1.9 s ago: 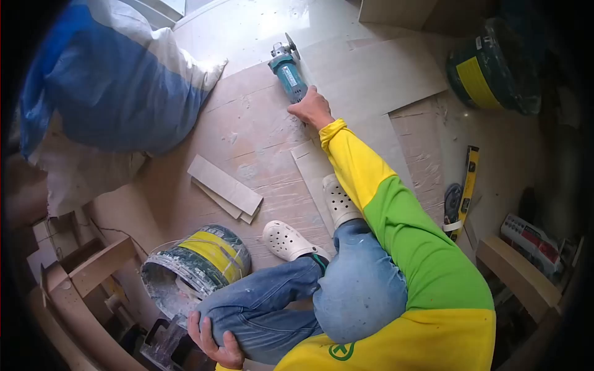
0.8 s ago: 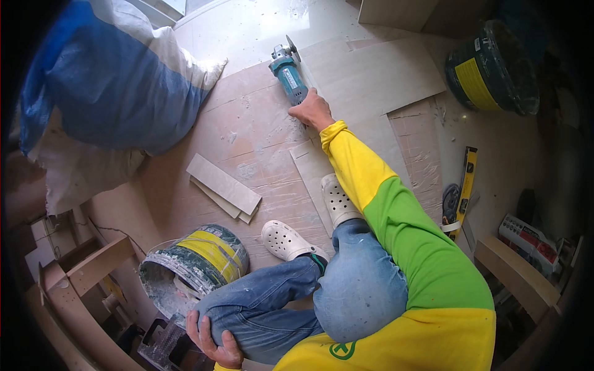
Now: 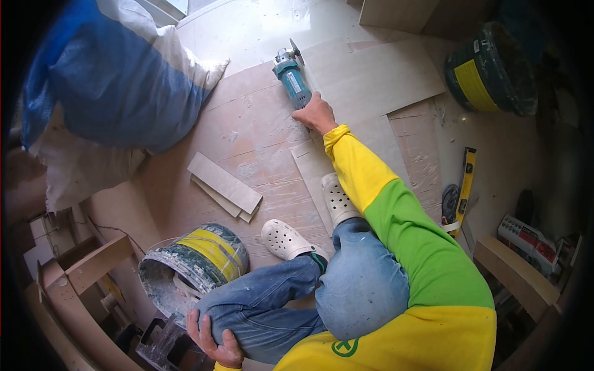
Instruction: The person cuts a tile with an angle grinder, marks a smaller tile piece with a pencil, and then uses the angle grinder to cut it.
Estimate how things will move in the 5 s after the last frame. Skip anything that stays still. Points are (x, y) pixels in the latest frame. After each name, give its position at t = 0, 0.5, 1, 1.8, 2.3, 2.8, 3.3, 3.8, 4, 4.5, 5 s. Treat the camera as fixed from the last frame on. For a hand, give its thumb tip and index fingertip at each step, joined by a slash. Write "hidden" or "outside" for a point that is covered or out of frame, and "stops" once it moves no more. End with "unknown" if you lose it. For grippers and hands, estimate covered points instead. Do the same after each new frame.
teal angle grinder: (293, 79) (292, 77) (296, 86) (297, 90) (294, 81) (300, 96) (294, 83) (301, 97) (300, 94) (296, 90) (299, 96)
right hand: (297, 113)/(313, 99) (296, 111)/(312, 96) (299, 121)/(317, 106) (302, 124)/(319, 109) (297, 115)/(314, 101) (304, 131)/(321, 116) (298, 117)/(315, 102) (305, 133)/(322, 117) (304, 129)/(321, 114) (301, 125)/(318, 110) unknown

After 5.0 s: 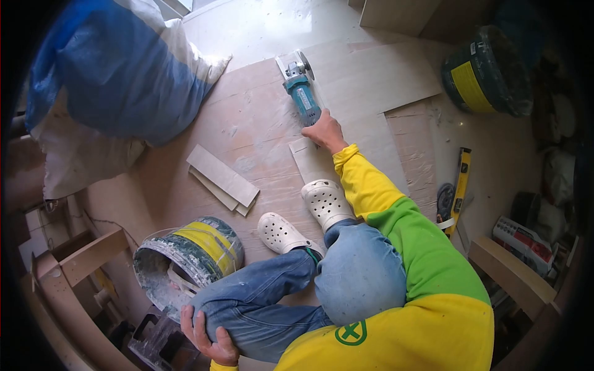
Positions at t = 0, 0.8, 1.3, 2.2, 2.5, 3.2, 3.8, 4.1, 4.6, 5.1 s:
teal angle grinder: (299, 91) (304, 100) (299, 91) (304, 97) (300, 90) (304, 99) (308, 107) (308, 107) (304, 98) (309, 108)

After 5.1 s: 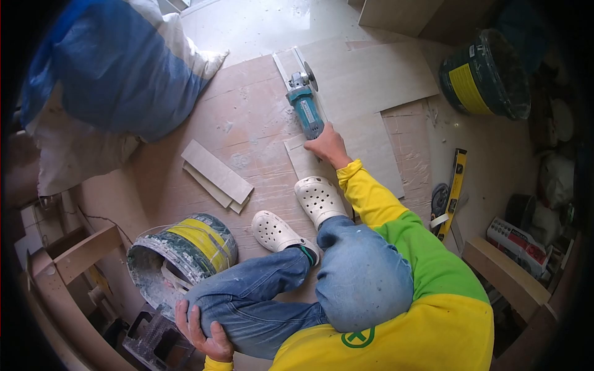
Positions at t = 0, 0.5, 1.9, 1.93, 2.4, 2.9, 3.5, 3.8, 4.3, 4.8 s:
teal angle grinder: (304, 106) (301, 98) (308, 119) (307, 118) (301, 100) (307, 117) (303, 106) (308, 119) (303, 106) (309, 120)
right hand: (308, 143)/(324, 128) (304, 134)/(321, 120) (311, 156)/(327, 141) (311, 155)/(327, 140) (305, 137)/(321, 124) (311, 154)/(327, 139) (306, 143)/(322, 127) (312, 156)/(328, 141) (307, 144)/(322, 129) (313, 158)/(328, 143)

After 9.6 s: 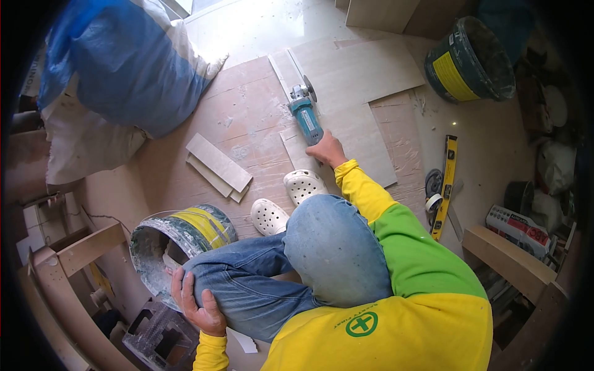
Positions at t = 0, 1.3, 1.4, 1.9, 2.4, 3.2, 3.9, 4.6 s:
teal angle grinder: (304, 115) (311, 128) (310, 126) (311, 125) (309, 123) (314, 134) (308, 122) (312, 131)
right hand: (309, 150)/(323, 137) (315, 164)/(329, 149) (314, 162)/(328, 148) (314, 162)/(328, 147) (313, 160)/(327, 146) (317, 170)/(331, 155) (311, 156)/(324, 143) (315, 166)/(329, 152)

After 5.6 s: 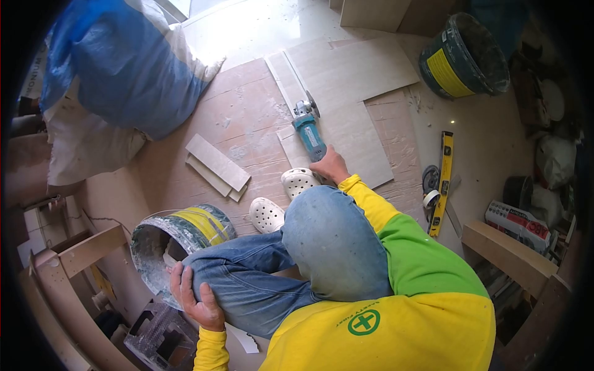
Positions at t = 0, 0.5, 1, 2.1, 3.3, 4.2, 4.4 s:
teal angle grinder: (309, 130) (309, 132) (309, 132) (484, 139) (524, 121) (524, 118) (509, 95)
square beige tile: (345, 144) (345, 144) (345, 144) (345, 144) (333, 151) (305, 133) (305, 132)
left hand: (204, 285)/(188, 268) (203, 285)/(187, 267) (204, 286)/(188, 268) (163, 225)/(175, 178) (335, 189)/(333, 188) (278, 160)/(269, 169) (337, 152)/(313, 138)
right hand: (313, 165)/(327, 151) (313, 166)/(327, 152) (313, 167)/(327, 152) (437, 201)/(458, 177) (487, 177)/(500, 155) (490, 173)/(502, 151) (478, 156)/(488, 133)

